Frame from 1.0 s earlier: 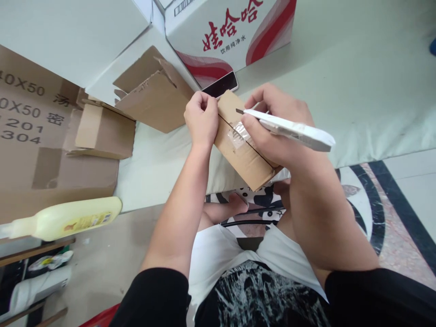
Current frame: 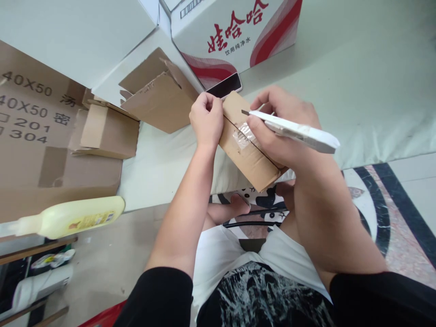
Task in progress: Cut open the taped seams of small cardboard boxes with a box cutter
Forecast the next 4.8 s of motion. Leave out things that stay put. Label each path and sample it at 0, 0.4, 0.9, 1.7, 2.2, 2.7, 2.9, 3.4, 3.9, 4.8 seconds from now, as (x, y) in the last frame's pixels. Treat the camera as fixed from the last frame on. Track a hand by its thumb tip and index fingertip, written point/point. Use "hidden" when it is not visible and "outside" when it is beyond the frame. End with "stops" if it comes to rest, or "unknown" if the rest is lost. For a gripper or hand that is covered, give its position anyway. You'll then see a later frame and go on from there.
left hand: (219, 95)/(215, 109) (219, 93)/(214, 110) (217, 95)/(213, 110) (214, 97)/(213, 111) (212, 100)/(214, 110) (213, 100)/(213, 110) (212, 100)/(214, 109) (212, 97)/(213, 108) (211, 100)/(215, 109) (213, 101)/(214, 110)

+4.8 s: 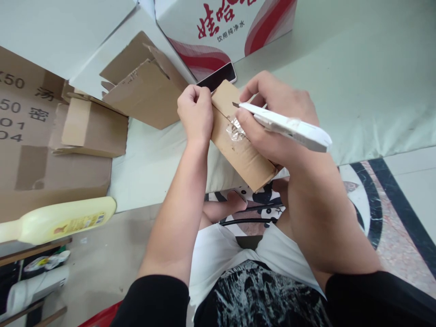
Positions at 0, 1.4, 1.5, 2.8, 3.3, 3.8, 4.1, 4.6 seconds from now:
left hand: (204, 92)/(205, 103) (199, 95)/(204, 101) (198, 95)/(204, 103) (207, 93)/(205, 102) (205, 94)/(206, 102) (203, 94)/(204, 103) (204, 94)/(204, 103) (215, 95)/(206, 102)

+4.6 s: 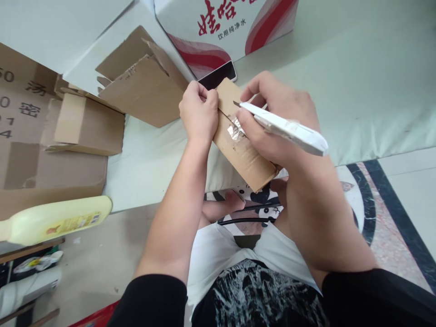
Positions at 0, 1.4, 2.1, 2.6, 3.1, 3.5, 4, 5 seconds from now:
left hand: (215, 94)/(207, 102) (212, 94)/(206, 101) (213, 93)/(206, 100) (214, 90)/(205, 101) (209, 91)/(204, 101) (208, 91)/(204, 101) (208, 93)/(204, 101) (214, 85)/(205, 100)

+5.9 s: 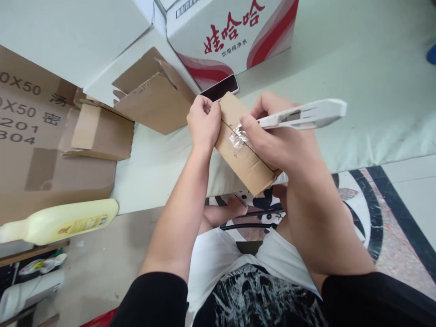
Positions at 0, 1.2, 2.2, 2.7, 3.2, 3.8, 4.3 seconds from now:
small taped cardboard box: (245, 144) (224, 138) (223, 140) (221, 140) (196, 145) (211, 129) (194, 142)
white box cutter: (298, 117) (243, 136) (239, 156) (217, 146) (221, 176) (234, 157) (243, 145)
left hand: (217, 102)/(211, 113) (200, 129)/(201, 118) (205, 126)/(206, 127) (197, 131)/(204, 127) (180, 139)/(184, 133) (187, 138)/(188, 135) (162, 141)/(174, 140)
right hand: (241, 117)/(254, 125) (216, 113)/(225, 114) (217, 145)/(218, 148) (202, 129)/(214, 128) (204, 182)/(198, 161) unknown

